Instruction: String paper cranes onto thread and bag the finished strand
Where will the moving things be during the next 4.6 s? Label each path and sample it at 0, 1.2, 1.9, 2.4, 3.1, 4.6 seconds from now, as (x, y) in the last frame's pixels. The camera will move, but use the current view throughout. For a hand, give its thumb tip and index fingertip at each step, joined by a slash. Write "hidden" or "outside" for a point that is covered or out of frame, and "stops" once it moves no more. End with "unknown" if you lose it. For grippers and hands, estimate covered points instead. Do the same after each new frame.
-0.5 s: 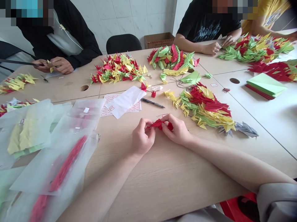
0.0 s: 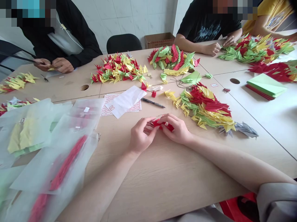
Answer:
left hand: (157, 127)/(155, 119) (156, 127)/(157, 124) (157, 128)/(157, 128) (157, 127)/(156, 124) (157, 125)/(157, 126) (156, 122)/(160, 123)

